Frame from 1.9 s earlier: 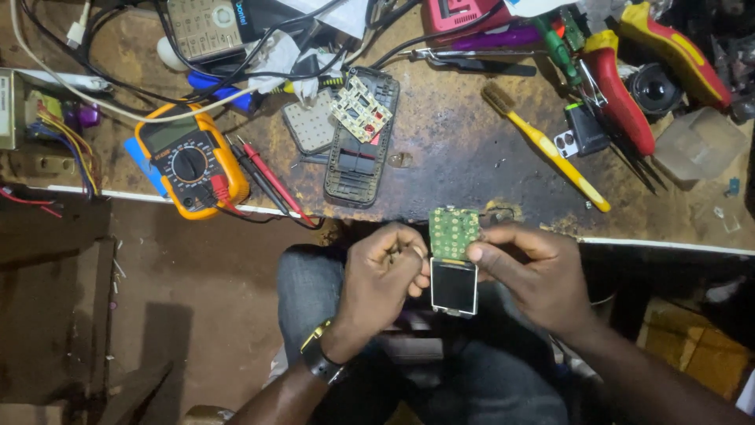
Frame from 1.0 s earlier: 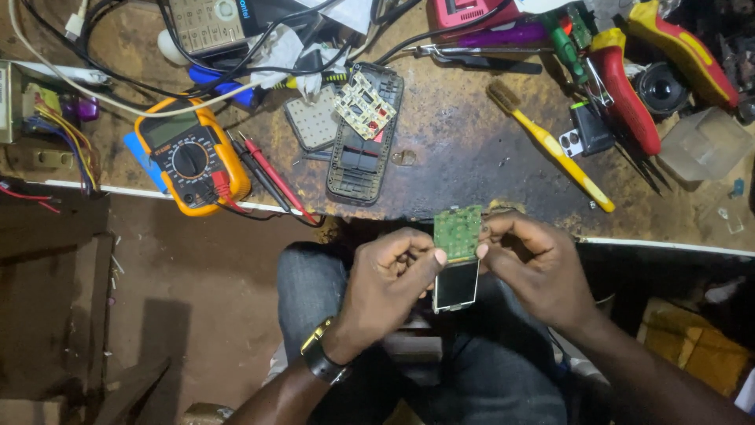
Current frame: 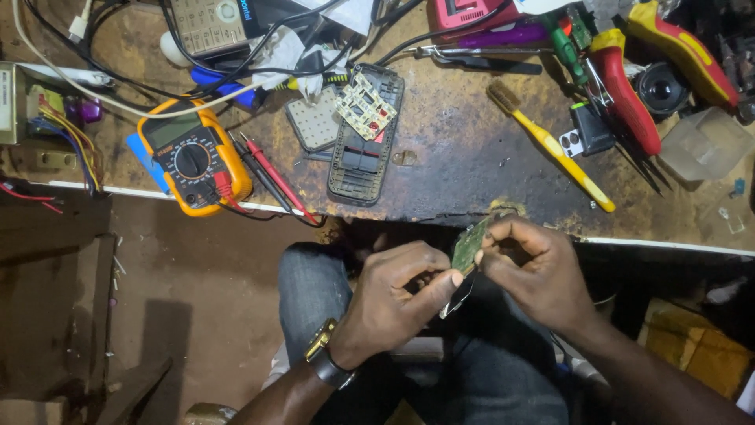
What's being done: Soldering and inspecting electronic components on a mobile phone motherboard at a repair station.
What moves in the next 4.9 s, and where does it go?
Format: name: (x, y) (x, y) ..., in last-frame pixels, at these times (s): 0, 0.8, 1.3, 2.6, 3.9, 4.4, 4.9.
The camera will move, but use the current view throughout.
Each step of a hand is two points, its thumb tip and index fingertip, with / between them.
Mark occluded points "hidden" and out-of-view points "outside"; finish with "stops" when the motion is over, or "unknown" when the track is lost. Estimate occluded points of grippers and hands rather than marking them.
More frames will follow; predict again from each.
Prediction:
left hand: (458, 273)/(454, 277) (455, 273)/(451, 288) (448, 263)/(446, 268) (444, 260)/(440, 264) (457, 276)/(453, 287) (442, 259)/(438, 268) (445, 262)/(443, 266)
right hand: (483, 255)/(480, 257) (477, 259)/(477, 253) (480, 248)/(477, 239) (491, 241)/(479, 240) (489, 248)/(484, 250) (497, 237)/(497, 225) (486, 242)/(485, 229)

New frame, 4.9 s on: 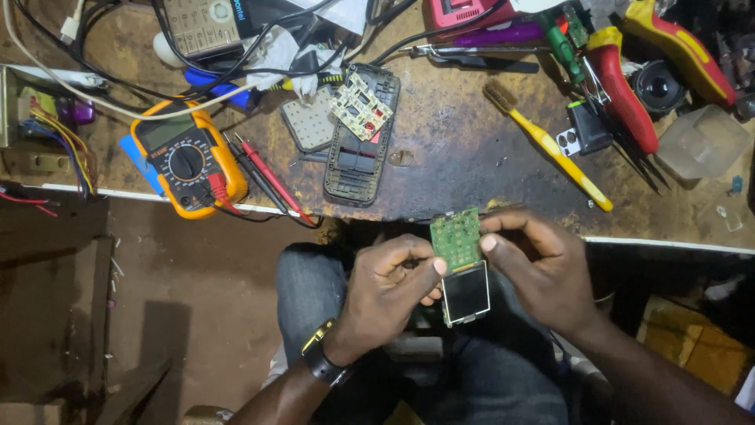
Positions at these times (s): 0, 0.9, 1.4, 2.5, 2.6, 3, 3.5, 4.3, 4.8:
green phone motherboard with screen: (461, 267) (467, 280) (462, 281) (464, 284) (464, 283) (463, 280) (462, 282) (463, 282) (462, 289)
left hand: (444, 263)/(443, 267) (451, 270)/(447, 279) (451, 274)/(449, 288) (451, 270)/(448, 281) (449, 269)/(449, 280) (449, 268)/(447, 280) (447, 269)/(442, 285) (449, 280)/(445, 292) (450, 278)/(439, 296)
right hand: (485, 242)/(484, 229) (501, 235)/(496, 222) (487, 241)/(491, 235) (535, 224)/(523, 243) (520, 233)/(504, 226) (501, 236)/(492, 231) (510, 229)/(505, 229) (481, 238)/(479, 233) (482, 239)/(482, 235)

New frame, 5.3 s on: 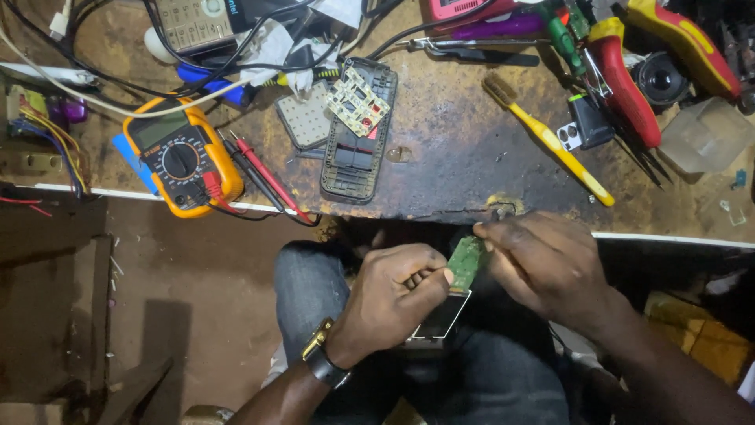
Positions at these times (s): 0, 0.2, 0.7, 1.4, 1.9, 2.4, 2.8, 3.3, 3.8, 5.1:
green phone motherboard with screen: (454, 288) (458, 287) (456, 289) (455, 284) (455, 278) (456, 276) (457, 274) (455, 267) (463, 268) (471, 270)
left hand: (445, 271)/(446, 285) (446, 272)/(443, 288) (445, 272)/(446, 286) (441, 264)/(443, 275) (441, 259)/(443, 270) (441, 258)/(440, 269) (441, 257)/(441, 269) (438, 251)/(439, 262) (449, 261)/(448, 268) (463, 277)/(461, 286)
right hand: (490, 242)/(480, 230) (481, 241)/(478, 234) (490, 240)/(488, 241) (518, 226)/(498, 220) (488, 241)/(484, 224) (511, 231)/(495, 208) (503, 233)/(488, 217) (485, 247)/(480, 211) (484, 250)/(488, 200) (481, 258)/(498, 212)

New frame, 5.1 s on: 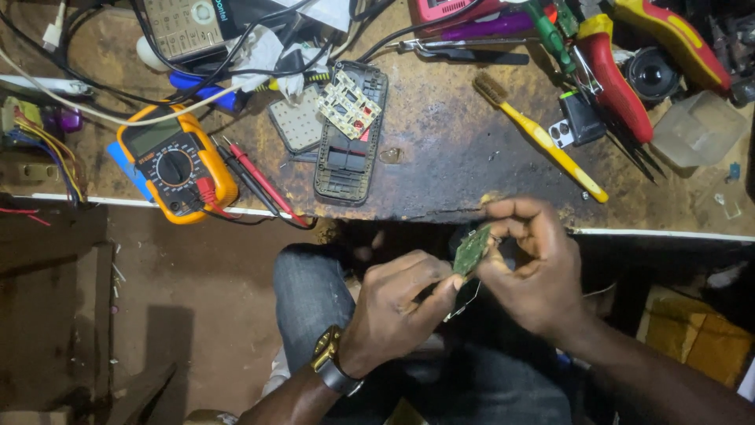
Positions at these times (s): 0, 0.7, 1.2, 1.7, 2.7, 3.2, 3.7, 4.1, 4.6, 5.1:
green phone motherboard with screen: (466, 270) (453, 263) (463, 266) (453, 260) (469, 259) (478, 258) (480, 246) (501, 149) (496, 68) (467, 159)
left hand: (457, 278)/(456, 286) (437, 259)/(434, 272) (447, 269)/(444, 281) (434, 257)/(434, 268) (418, 255)/(429, 234) (418, 254)/(442, 264) (426, 251)/(439, 248) (421, 249)/(440, 248) (425, 248)/(442, 249) (434, 255)/(446, 246)
right hand: (476, 258)/(492, 211) (488, 237)/(487, 219) (479, 248)/(484, 209) (501, 229)/(495, 212) (488, 230)/(483, 239) (499, 227)/(500, 248) (504, 219)/(501, 238) (537, 133)/(530, 148) (546, 65)/(532, 69) (504, 173)/(492, 156)

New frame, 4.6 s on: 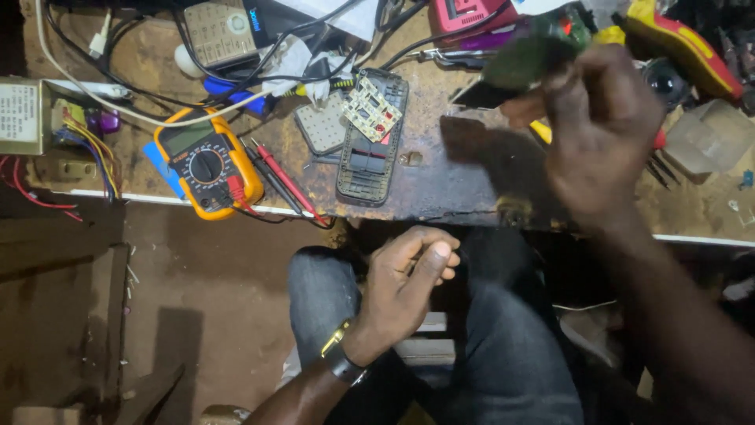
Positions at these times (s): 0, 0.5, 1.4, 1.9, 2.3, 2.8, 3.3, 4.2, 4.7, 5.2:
green phone motherboard with screen: (513, 73) (483, 160) (439, 189) (438, 186) (439, 187) (452, 192) (459, 185) (457, 170) stops
left hand: (443, 244)/(458, 247) (451, 252)/(462, 244) (409, 218)/(424, 227) (407, 216)/(417, 231) (409, 218)/(424, 234) (428, 222)/(437, 236) (444, 247)/(453, 208) (438, 238)/(440, 226) (443, 243)/(445, 226) (443, 243)/(447, 230)
right hand: (561, 70)/(547, 74) (520, 173)/(508, 157) (479, 219)/(476, 188) (503, 203)/(511, 149) (465, 234)/(468, 165) (520, 192)/(507, 180) (499, 200)/(493, 189) (490, 206)/(489, 194) (488, 217)/(489, 197) (493, 216)/(487, 196)

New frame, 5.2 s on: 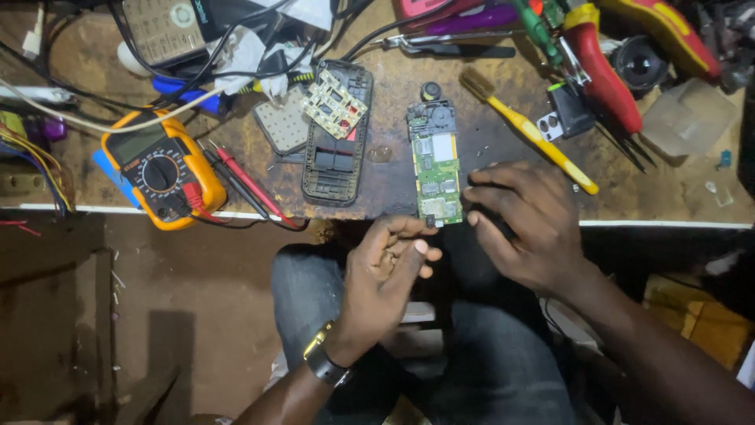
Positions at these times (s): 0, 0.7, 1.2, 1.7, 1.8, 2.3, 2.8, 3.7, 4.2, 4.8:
black-handled soldering iron: hidden hidden hidden hidden outside (514, 282) (464, 259) (458, 259) (468, 254) (477, 262)
left hand: (420, 244)/(424, 230) (446, 273)/(431, 286) (465, 293)/(467, 291) (469, 299)/(471, 300) (480, 314)/(481, 316) (503, 339)/(513, 292) (471, 293)/(483, 293) (479, 304)/(482, 274) (479, 303)/(480, 285) (477, 294)/(487, 279)
right hand: (469, 214)/(463, 194) (642, 241)/(653, 221) outside unknown

